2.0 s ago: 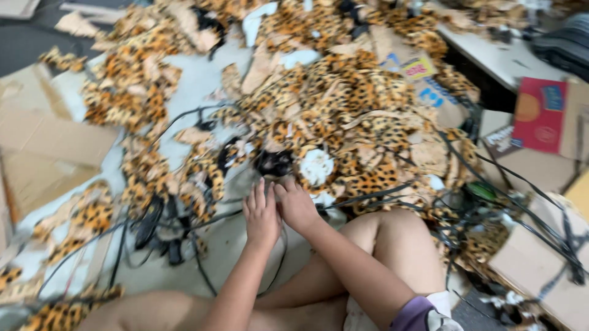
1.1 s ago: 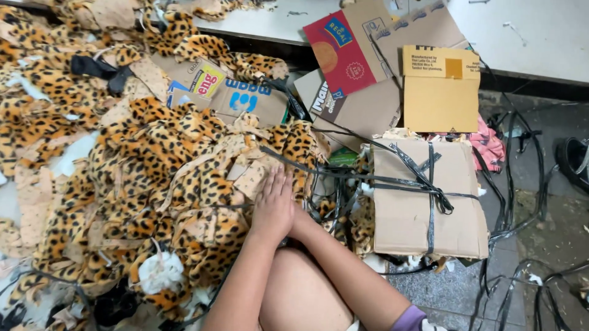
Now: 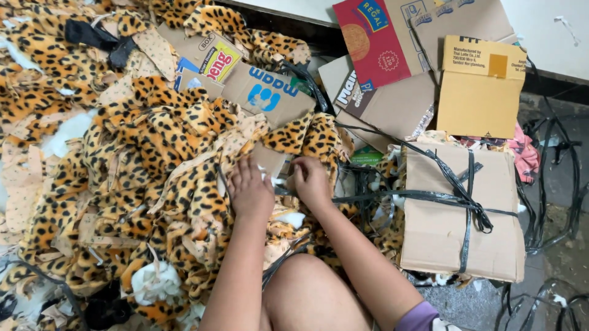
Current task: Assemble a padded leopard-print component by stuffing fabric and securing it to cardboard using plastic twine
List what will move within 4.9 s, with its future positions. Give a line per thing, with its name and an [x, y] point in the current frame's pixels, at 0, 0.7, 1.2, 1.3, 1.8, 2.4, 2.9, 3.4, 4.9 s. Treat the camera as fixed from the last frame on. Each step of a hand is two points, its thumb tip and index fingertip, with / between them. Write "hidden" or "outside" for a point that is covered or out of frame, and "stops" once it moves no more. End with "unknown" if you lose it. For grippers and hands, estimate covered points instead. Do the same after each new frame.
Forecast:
brown cardboard piece with blue logo: [271, 107] [264, 119] [275, 158] [276, 164] [278, 171] [294, 163] [180, 237] outside outside
cardboard stack with green and yellow top: hidden [266, 172] [278, 202] [282, 212] [300, 145] stops
clump of leopard-print fabric scraps: [235, 156] [221, 167] [219, 188] [218, 200] [232, 194] [204, 200] hidden hidden hidden
left hand: [267, 177]/[251, 160] [243, 194]/[219, 181] [197, 205]/[197, 198] [178, 206]/[196, 201] [256, 195]/[241, 190] [226, 198]/[206, 195] outside/[101, 237] outside outside
right hand: [296, 165]/[292, 162] [266, 151]/[290, 151] [306, 186]/[314, 186] [310, 200]/[319, 200] [312, 202]/[331, 192] [333, 184]/[341, 167] [257, 244]/[250, 211] outside [168, 287]/[171, 290]

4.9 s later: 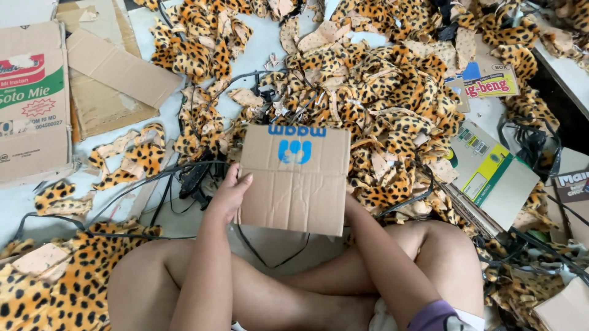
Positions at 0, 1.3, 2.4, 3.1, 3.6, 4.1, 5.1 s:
brown cardboard piece with blue logo: [294, 179] [295, 205] [288, 205] [289, 203] [287, 200] stops
left hand: [251, 175]/[237, 163] [263, 207]/[249, 200] [270, 208]/[262, 175] [263, 208]/[276, 177] [261, 206]/[276, 177] [276, 228]/[274, 180] [346, 162]/[339, 160]
right hand: [349, 167]/[338, 171] [291, 210]/[291, 181] [280, 229]/[276, 188] [292, 237]/[286, 185] [293, 230]/[282, 180] [294, 225]/[286, 180] [342, 188]/[345, 187]

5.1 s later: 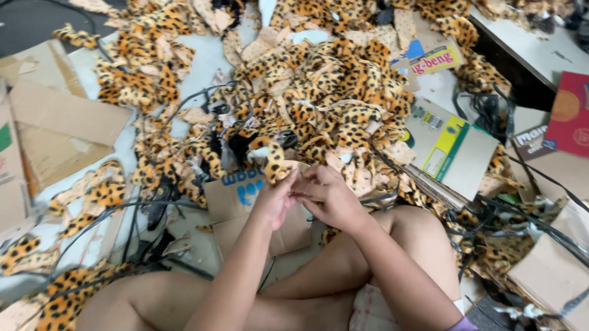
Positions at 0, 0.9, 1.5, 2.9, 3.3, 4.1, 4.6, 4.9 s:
long leopard-print fabric strip: [274, 162] [250, 183] [254, 194] [227, 188] [227, 187] [223, 190] stops
left hand: [297, 170]/[293, 168] [221, 201]/[216, 191] [250, 202]/[243, 204] [212, 207]/[217, 196] [209, 203]/[218, 198] [291, 204]/[295, 193] [331, 187]/[325, 183] [317, 177]/[312, 174]
right hand: [293, 198]/[297, 196] [284, 179]/[282, 172] [278, 188]/[275, 178] [229, 253]/[222, 237] [244, 268]/[233, 263] [305, 182]/[302, 164] [338, 189]/[335, 176] [328, 188]/[330, 176]

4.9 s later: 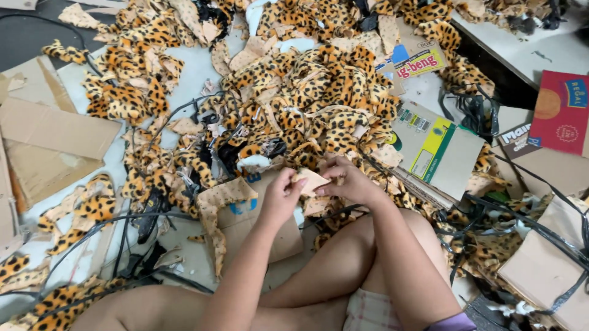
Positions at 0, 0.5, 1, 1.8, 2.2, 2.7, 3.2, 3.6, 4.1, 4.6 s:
small rectangular leopard-print fabric scrap: [311, 181] [262, 206] [261, 190] [262, 184] stops
oval leopard-print fabric scrap: hidden hidden hidden hidden hidden hidden [309, 185] [288, 191] [257, 230] [253, 217]
left hand: [306, 184]/[301, 180] [250, 210]/[244, 208] [247, 200]/[237, 191] [251, 196]/[248, 189] [253, 198]/[249, 191] [273, 206]/[269, 197] [308, 192]/[301, 187] [273, 190]/[269, 187] [228, 232]/[227, 229] [218, 219]/[215, 216]
right hand: [317, 194]/[319, 181] [272, 204]/[270, 191] [278, 186]/[281, 179] [283, 177]/[284, 172] [267, 198]/[267, 187] [280, 191]/[274, 184] [312, 184]/[304, 181] [300, 197]/[296, 188] [269, 236]/[267, 220] [274, 215]/[274, 208]

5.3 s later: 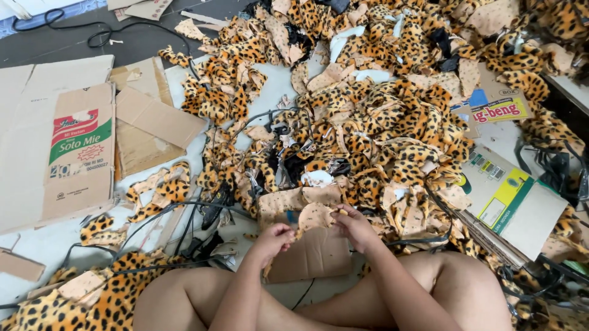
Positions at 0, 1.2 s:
left hand: [292, 233]/[292, 231] [285, 221]/[279, 216]

